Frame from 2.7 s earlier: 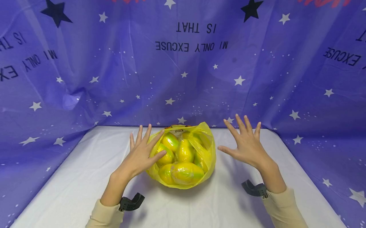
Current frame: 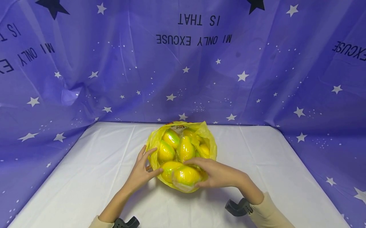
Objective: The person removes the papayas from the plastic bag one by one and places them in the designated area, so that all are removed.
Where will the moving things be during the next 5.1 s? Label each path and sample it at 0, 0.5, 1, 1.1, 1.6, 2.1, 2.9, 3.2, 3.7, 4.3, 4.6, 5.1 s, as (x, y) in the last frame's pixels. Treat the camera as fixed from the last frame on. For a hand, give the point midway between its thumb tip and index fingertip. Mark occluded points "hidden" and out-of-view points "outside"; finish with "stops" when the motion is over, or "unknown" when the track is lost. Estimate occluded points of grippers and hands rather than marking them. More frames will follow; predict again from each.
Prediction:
plastic-wrapped yellow papaya: (188, 175) (188, 175) (188, 163) (189, 160) (193, 152) (205, 143) (223, 135) (226, 134) (232, 133) (232, 138) (232, 141) (232, 144)
right hand: (189, 176) (188, 176) (188, 164) (188, 161) (194, 152) (206, 143) (223, 133) (227, 131) (234, 129) (234, 134) (234, 136) (234, 140)

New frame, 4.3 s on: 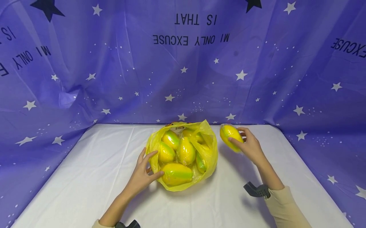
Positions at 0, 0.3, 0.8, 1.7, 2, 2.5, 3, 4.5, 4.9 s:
plastic-wrapped yellow papaya: (232, 138) (232, 140) (232, 144) (232, 145) (231, 146) (231, 146) (233, 146) stops
right hand: (234, 134) (234, 136) (233, 140) (234, 141) (234, 142) (233, 143) (236, 144) (221, 141) (210, 141)

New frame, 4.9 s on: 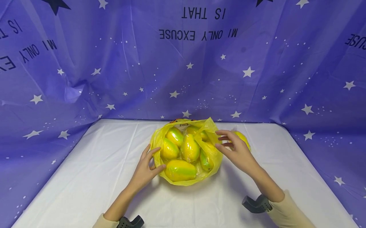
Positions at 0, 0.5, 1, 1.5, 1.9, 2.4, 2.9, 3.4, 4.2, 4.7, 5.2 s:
plastic-wrapped yellow papaya: (181, 171) (181, 171) (181, 171) (181, 171) (180, 171) (180, 171) (180, 170) (181, 169) (184, 160) (189, 152) (198, 148)
right hand: (215, 139) (198, 147) (186, 161) (182, 167) (180, 170) (179, 171) (178, 170) (180, 167) (185, 159) (189, 151) (197, 145)

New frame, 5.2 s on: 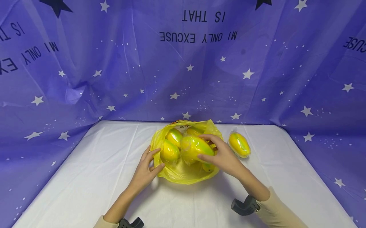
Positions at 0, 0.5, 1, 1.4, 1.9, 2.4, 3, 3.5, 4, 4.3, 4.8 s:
plastic-wrapped yellow papaya: (198, 149) (204, 146) (213, 142) (218, 140) (226, 139) (233, 137) (240, 136) (248, 135) (253, 135) (255, 136) (255, 138)
right hand: (197, 146) (204, 143) (213, 139) (220, 137) (228, 135) (234, 133) (243, 133) (251, 131) (256, 132) (258, 133) (259, 135)

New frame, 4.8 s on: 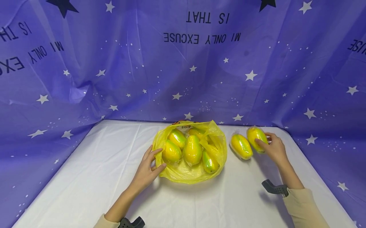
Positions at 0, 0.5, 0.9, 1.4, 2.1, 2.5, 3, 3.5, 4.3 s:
right hand: (261, 136) (260, 138) (259, 140) (259, 141) (259, 139) (257, 137) (249, 131) (229, 130) (197, 143)

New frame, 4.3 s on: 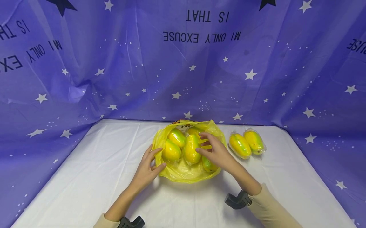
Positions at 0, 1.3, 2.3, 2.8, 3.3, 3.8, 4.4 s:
plastic-wrapped yellow papaya: (192, 149) (191, 149) (192, 149) (193, 148) (196, 147) (202, 145) (216, 143)
right hand: (197, 142) (190, 147) (190, 148) (191, 147) (194, 146) (202, 144) (217, 141)

